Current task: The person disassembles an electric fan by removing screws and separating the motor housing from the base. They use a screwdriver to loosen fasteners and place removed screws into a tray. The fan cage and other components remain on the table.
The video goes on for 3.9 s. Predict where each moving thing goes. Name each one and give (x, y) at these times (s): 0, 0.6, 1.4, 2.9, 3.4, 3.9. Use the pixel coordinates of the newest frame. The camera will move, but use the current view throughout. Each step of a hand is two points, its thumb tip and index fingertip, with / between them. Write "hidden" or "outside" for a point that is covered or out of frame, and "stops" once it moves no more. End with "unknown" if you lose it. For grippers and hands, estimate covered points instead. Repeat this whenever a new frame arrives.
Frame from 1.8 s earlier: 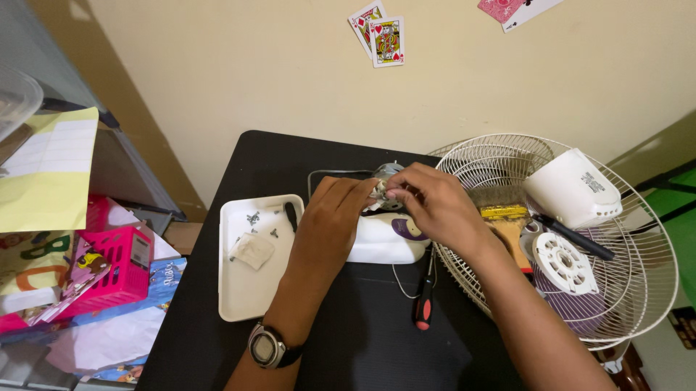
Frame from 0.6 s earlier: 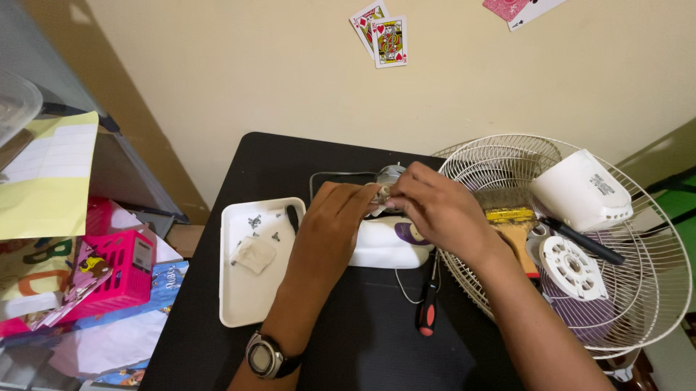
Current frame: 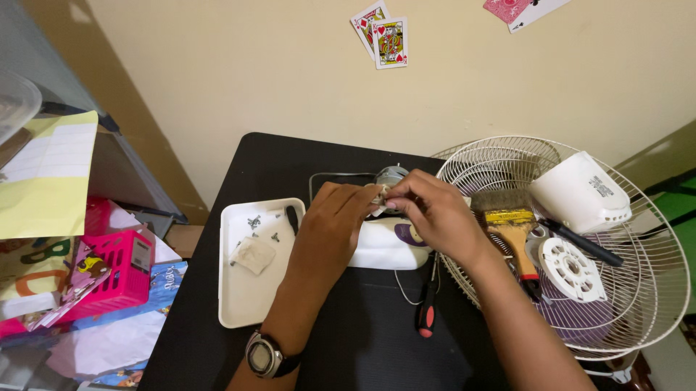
red and black screwdriver: (430, 296) (430, 296) (430, 296) (430, 296) (438, 293) (414, 276)
left hand: (375, 207)/(377, 186) (371, 205)/(377, 186) (372, 203)/(374, 187) (456, 290)/(459, 270) (442, 304)/(442, 286) (416, 296)/(416, 280)
right hand: (390, 204)/(393, 195) (392, 199)/(390, 192) (392, 203)/(395, 196) (477, 271)/(481, 261) (472, 280)/(478, 273) (470, 281)/(476, 272)

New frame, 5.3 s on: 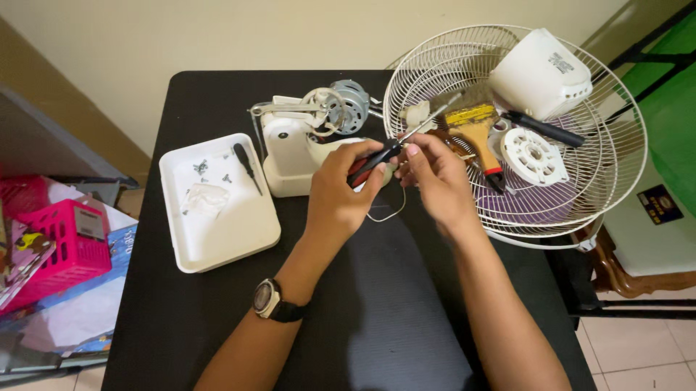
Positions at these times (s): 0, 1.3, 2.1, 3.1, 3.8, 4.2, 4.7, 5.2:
red and black screwdriver: (389, 150) (368, 123) (442, 25) outside outside (398, 2) outside outside
left hand: (383, 165)/(375, 144) (358, 145)/(350, 118) (294, 110)/(290, 92) (275, 106)/(286, 91) (273, 108)/(286, 91) (273, 111)/(286, 92) stops
right hand: (408, 149)/(399, 143) (395, 114)/(392, 95) (405, 53)/(387, 70) (365, 31)/(351, 50) (339, 55)/(336, 65) (341, 68)/(345, 66) (338, 75)/(340, 71) (329, 70)/(340, 77)

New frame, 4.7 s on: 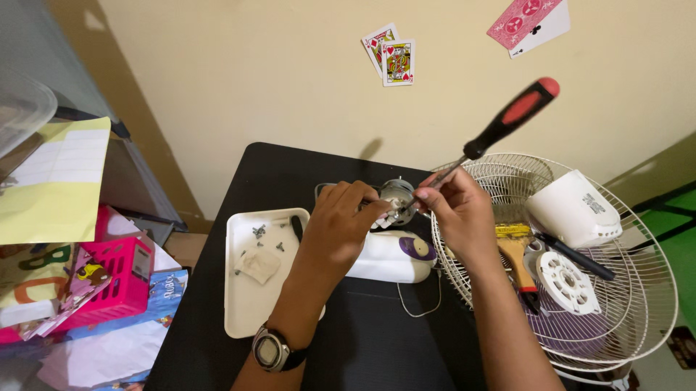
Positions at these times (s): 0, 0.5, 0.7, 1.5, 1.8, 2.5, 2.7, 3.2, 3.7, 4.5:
red and black screwdriver: (480, 146) (483, 146) (482, 158) (488, 161) (487, 166) (482, 163) (484, 164) (483, 163) (485, 171) (473, 159)
left hand: (373, 215)/(386, 204) (374, 216)/(386, 205) (372, 214)/(386, 202) (369, 217)/(386, 206) (375, 218)/(384, 207) (381, 218)/(389, 206) (380, 219)/(388, 206) (384, 223)/(385, 214) stops
right hand: (421, 190)/(423, 187) (417, 187)/(424, 193) (417, 194)/(414, 190) (413, 194)/(418, 199) (415, 198)/(416, 200) (412, 199)/(412, 202) (412, 198)/(413, 201) (410, 197)/(412, 199) (409, 198)/(411, 202) (402, 196)/(408, 202)

